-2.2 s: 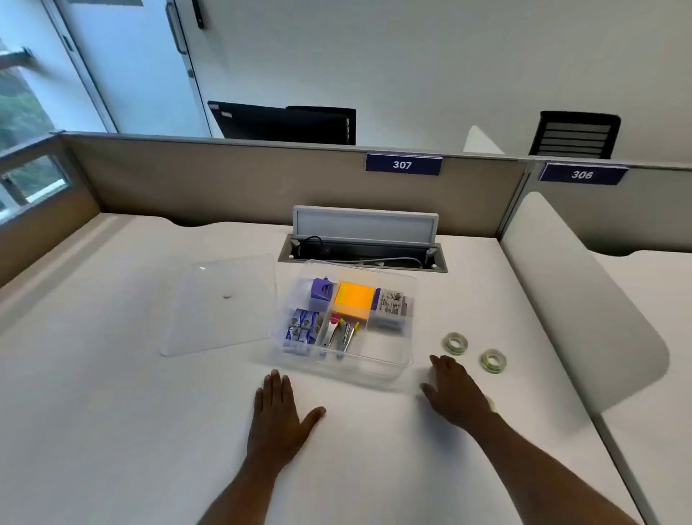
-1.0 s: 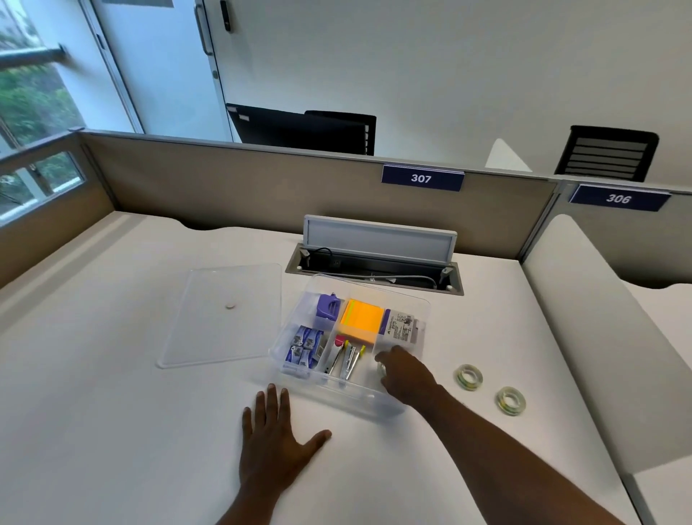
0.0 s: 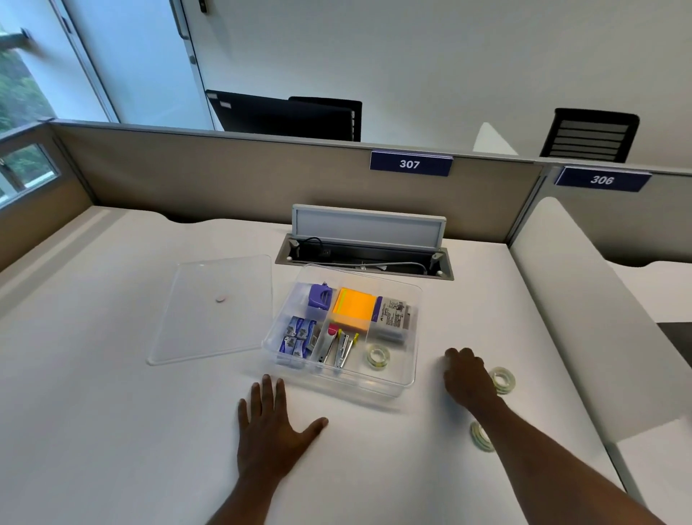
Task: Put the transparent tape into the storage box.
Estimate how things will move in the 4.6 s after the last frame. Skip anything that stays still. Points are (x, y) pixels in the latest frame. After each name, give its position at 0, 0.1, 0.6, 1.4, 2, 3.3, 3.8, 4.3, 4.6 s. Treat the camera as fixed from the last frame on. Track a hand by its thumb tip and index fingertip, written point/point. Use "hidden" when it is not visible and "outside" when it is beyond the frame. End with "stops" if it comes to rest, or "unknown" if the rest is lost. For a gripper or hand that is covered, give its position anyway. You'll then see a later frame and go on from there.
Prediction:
transparent tape roll: (449, 362) (447, 363) (383, 345) (393, 350) (393, 350) (393, 350) hidden hidden hidden
transparent tape roll: (502, 380) (502, 380) (502, 380) (439, 359) (392, 344) (389, 373) hidden hidden hidden
transparent tape roll: (481, 436) (481, 436) (481, 436) (481, 436) hidden hidden (381, 356) hidden hidden
right hand: (451, 366)/(452, 353) (450, 361)/(449, 350) (385, 351)/(379, 332) (476, 389)/(489, 376) (392, 351)/(389, 329) (467, 399)/(469, 393) (380, 362)/(376, 342) (400, 341)/(395, 334) (392, 343)/(393, 339)

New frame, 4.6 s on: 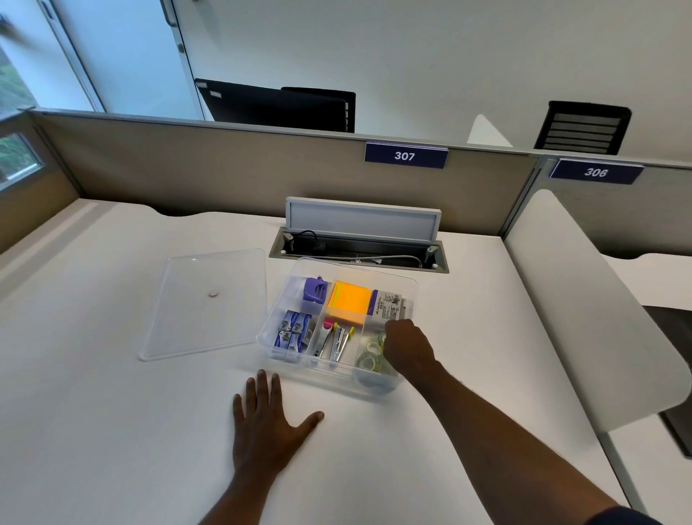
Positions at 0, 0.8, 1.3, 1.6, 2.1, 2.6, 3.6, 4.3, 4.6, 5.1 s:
right hand: (388, 336)/(388, 332) (378, 334)/(380, 330) (373, 347)/(376, 333) (374, 349)/(376, 339) (378, 338)/(382, 332) (369, 343)/(372, 330) (378, 346)/(382, 340) (363, 363)/(378, 348) (374, 357)/(380, 347) (375, 350)/(382, 341)

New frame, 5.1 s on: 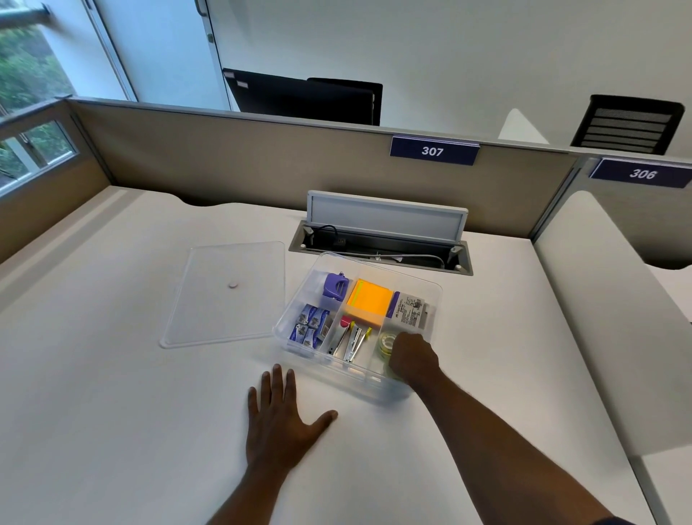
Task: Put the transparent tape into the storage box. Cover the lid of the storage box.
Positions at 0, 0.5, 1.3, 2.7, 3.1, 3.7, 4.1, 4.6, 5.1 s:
clear plastic box lid: (228, 293) (228, 293) (228, 293) (228, 293) (228, 293) (229, 289) (221, 291) (244, 196) (390, 189)
left hand: (332, 410)/(289, 370) (332, 410)/(287, 368) (332, 410)/(289, 369) (320, 409)/(290, 378) (224, 341)/(206, 319) (190, 320)/(160, 318) (180, 315)/(157, 319) (189, 230)/(191, 236) (312, 208)/(318, 198)
right hand: (393, 353)/(400, 343) (397, 352)/(400, 348) (392, 355)/(397, 348) (430, 321)/(432, 323) (308, 285)/(309, 281) (246, 318)/(259, 306) (253, 307)/(269, 299) (303, 239)/(295, 236) (472, 151)/(426, 179)

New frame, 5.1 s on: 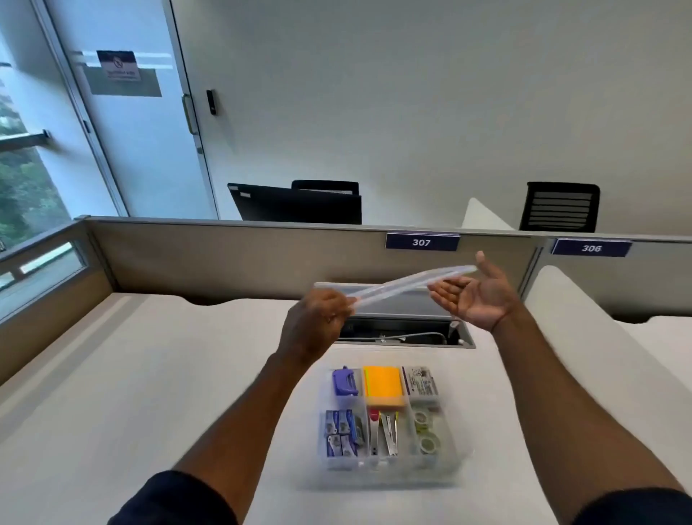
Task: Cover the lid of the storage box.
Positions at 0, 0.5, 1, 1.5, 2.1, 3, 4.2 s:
clear plastic box lid: (405, 285) (387, 372) (388, 398) (389, 407) stops
left hand: (350, 310)/(353, 301) (337, 369)/(336, 391) (323, 399)/(325, 408) (319, 421)/(321, 422) (321, 414)/(314, 404) (343, 371)/(328, 354) (319, 413)/(315, 408)
right hand: (471, 253)/(435, 275) (457, 381)/(451, 373) (454, 401)/(459, 407) (453, 412)/(465, 413) (454, 417)/(468, 401) (422, 376)/(438, 357) (447, 409)/(458, 400)

